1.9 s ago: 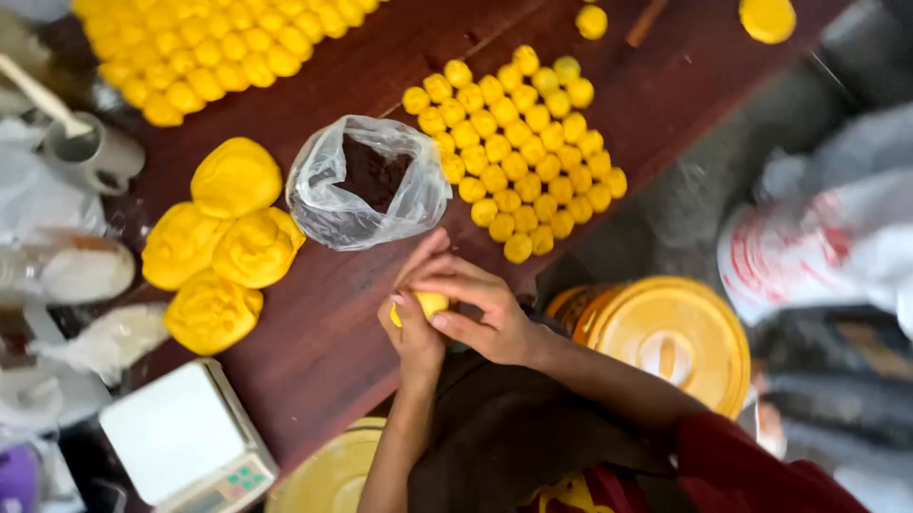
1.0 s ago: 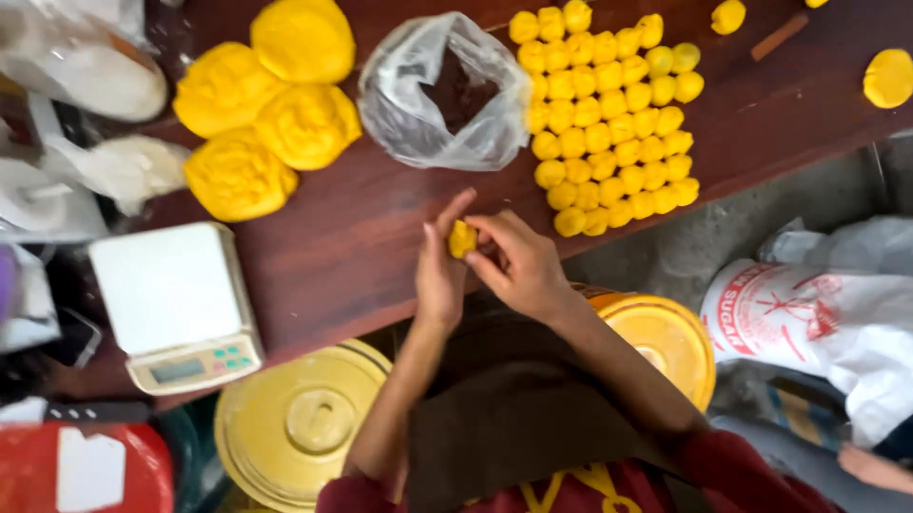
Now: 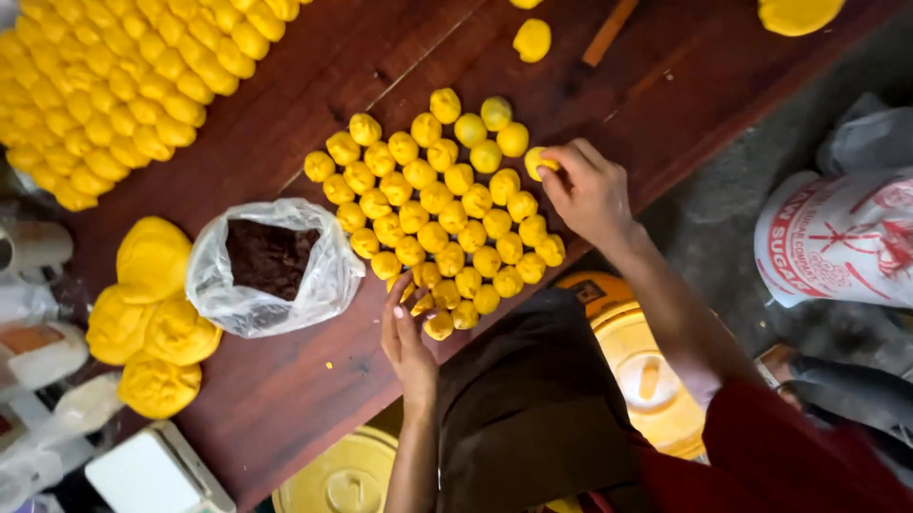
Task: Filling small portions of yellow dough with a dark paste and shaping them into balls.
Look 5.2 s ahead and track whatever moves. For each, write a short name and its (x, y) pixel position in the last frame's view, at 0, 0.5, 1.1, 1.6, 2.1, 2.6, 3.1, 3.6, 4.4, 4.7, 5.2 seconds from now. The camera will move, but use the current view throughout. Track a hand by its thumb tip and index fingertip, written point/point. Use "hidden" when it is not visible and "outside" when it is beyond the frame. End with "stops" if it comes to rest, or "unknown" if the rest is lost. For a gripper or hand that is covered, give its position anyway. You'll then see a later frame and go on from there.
small yellow dough ball: (541, 162) (534, 160) (498, 166) stops
small yellow dough ball: hidden hidden hidden hidden hidden (399, 303) (357, 309) (302, 307) (328, 335) (314, 320) (328, 284)
left hand: (396, 306)/(404, 278) (379, 321)/(377, 300) (245, 332)/(242, 318) (182, 170)/(139, 143) unknown
right hand: (543, 165)/(547, 153) (529, 159)/(532, 149) (385, 303)/(381, 296) (390, 340)/(395, 335) (363, 354)/(367, 344) (405, 314)/(399, 301) (352, 309)/(354, 298) (344, 294)/(342, 276) (332, 239)/(321, 213) (344, 238)/(341, 220) (326, 266)/(316, 253)

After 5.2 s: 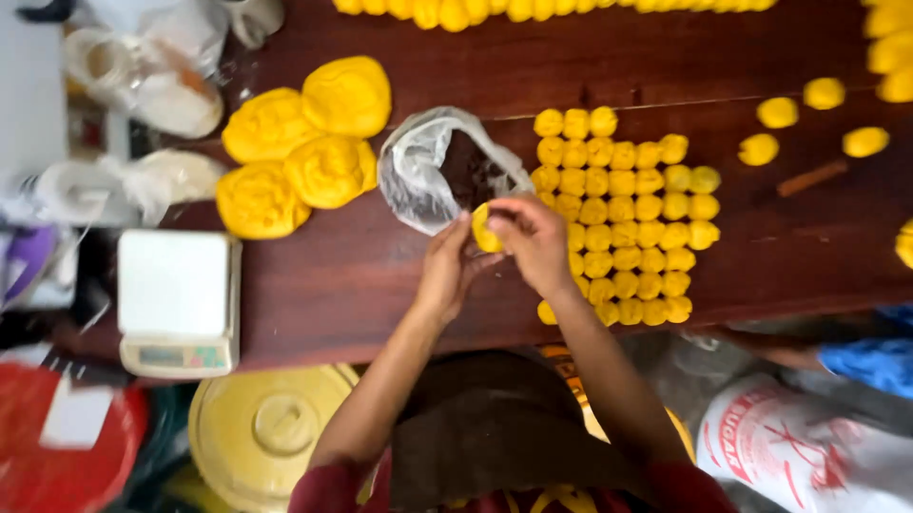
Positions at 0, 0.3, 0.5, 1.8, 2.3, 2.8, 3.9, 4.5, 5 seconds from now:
small yellow dough ball: (486, 228) (487, 223) (481, 238) (495, 322) (437, 338) (465, 343) (466, 352) (499, 319) (391, 312)
left hand: (462, 216)/(479, 214) (467, 223)/(480, 212) (469, 228)/(478, 219) (525, 353)/(505, 268) (455, 360)/(458, 308) (466, 348)/(485, 311) (490, 369)/(481, 353) (504, 305)/(528, 282) (388, 315)/(418, 264)
right hand: (503, 211)/(501, 195) (490, 244)/(497, 201) (495, 236)/(500, 201) (497, 320)/(487, 311) (459, 345)/(450, 319) (476, 341)/(471, 321) (474, 346)/(481, 342) (510, 347)/(512, 311) (408, 324)/(405, 294)

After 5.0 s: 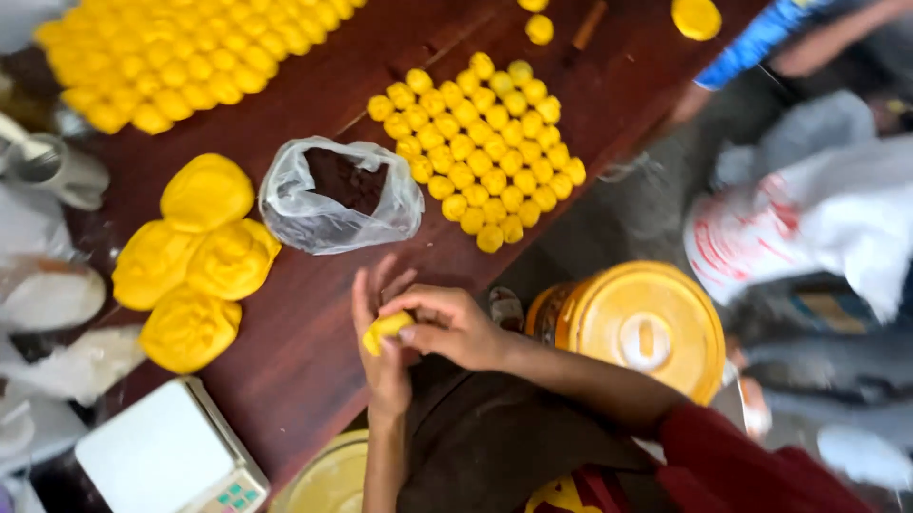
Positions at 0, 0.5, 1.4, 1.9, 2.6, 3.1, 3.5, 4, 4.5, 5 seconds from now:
small yellow dough ball: (387, 332) (387, 327) (587, 128) (593, 153) (577, 142) stops
small yellow dough ball: hidden hidden hidden hidden hidden hidden (426, 194) (458, 244) (381, 272) (367, 317)
left hand: (383, 331)/(383, 276) (386, 312)/(402, 285) (407, 275)/(392, 268) (373, 286)/(366, 281) (265, 203)/(257, 169) unknown
right hand: (408, 334)/(390, 311) (397, 341)/(390, 308) (589, 138)/(592, 126) (592, 140)/(602, 139) (432, 257)/(435, 250) (463, 266)/(465, 261) (490, 220)/(477, 211) (456, 245)/(454, 232) (390, 229)/(383, 223) (414, 161)/(385, 157)

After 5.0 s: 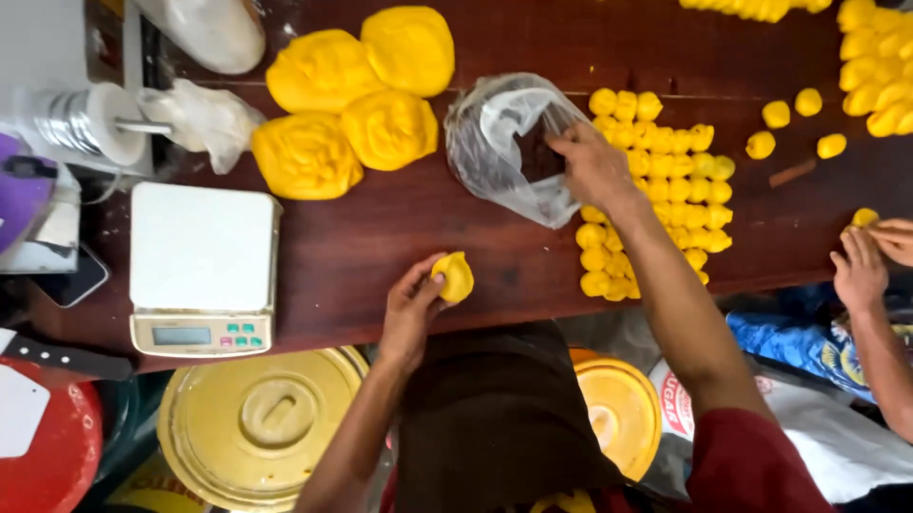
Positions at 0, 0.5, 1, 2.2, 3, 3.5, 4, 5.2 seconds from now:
small yellow dough ball: (452, 276) (477, 261) (509, 229) (544, 260) (478, 246) (511, 266) (587, 270) (493, 250)
left hand: (438, 278)/(445, 259) (459, 265)/(461, 241) (504, 230)/(500, 206) (536, 253)/(530, 230) (463, 243)/(464, 219) (501, 263)/(494, 246) (611, 313)/(562, 256) (483, 246)/(497, 232)
right hand: (574, 166)/(549, 145) (571, 178)/(570, 158) (529, 202)/(531, 178) (569, 255)/(566, 248) (502, 222)/(479, 239) (514, 269)/(502, 241) (585, 256)/(565, 244) (505, 251)/(495, 235)

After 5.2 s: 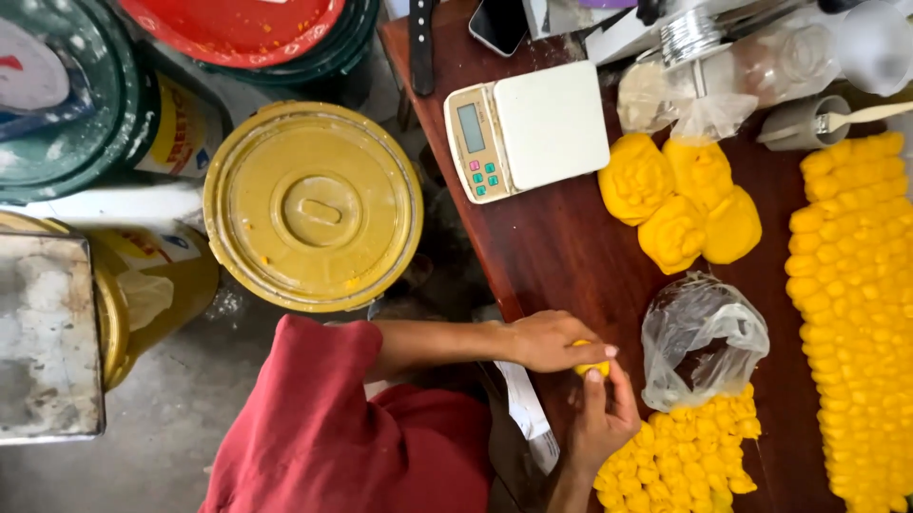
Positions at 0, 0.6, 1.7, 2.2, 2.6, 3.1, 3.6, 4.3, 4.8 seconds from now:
small yellow dough ball: (591, 361) (569, 415) outside (603, 468) (593, 402) (605, 450) (721, 457) hidden hidden
small yellow dough ball: hidden hidden hidden hidden hidden hidden hidden (804, 365) (782, 325)
left hand: (607, 354)/(604, 357) (583, 473)/(552, 425) outside outside/(663, 489) (608, 416)/(622, 391) (611, 435)/(619, 405) (578, 426)/(583, 394) (617, 360)/(623, 357) (634, 344)/(643, 339)
right hand: (592, 371)/(601, 356) (577, 417)/(573, 415) outside (601, 468)/(606, 443) (590, 416)/(620, 408) (608, 463)/(622, 465) (727, 465)/(737, 468) (752, 376)/(771, 376) (771, 331)/(785, 334)

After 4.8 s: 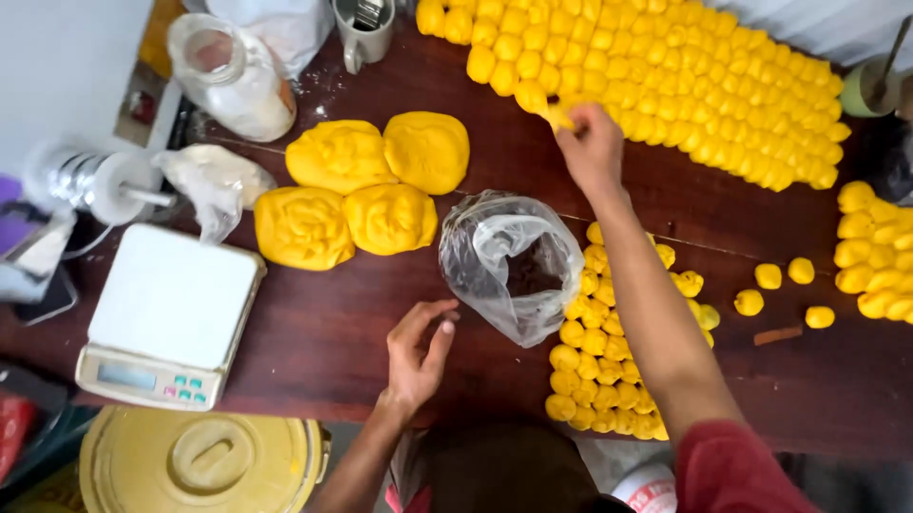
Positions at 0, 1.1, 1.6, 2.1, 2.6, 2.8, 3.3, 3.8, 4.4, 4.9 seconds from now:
small yellow dough ball: (565, 115) (540, 346) (459, 295) (470, 330) (494, 350) (488, 331) (512, 291) (532, 328) (489, 308) (513, 337)
left hand: (452, 318)/(455, 304) (532, 347)/(532, 335) (450, 296)/(461, 291) (456, 328)/(464, 314) (479, 345)/(485, 331) (476, 328)/(483, 315) (516, 300)/(515, 278) (531, 318)/(527, 308) (477, 312)/(485, 296) (497, 348)/(500, 312)
right hand: (565, 130)/(574, 119) (557, 323)/(550, 316) (510, 307)/(512, 292) (515, 284)/(534, 255) (522, 282)/(538, 265) (528, 291)/(541, 277) (520, 312)/(533, 290) (538, 337)/(548, 320) (528, 271)/(525, 260) (512, 330)/(509, 313)

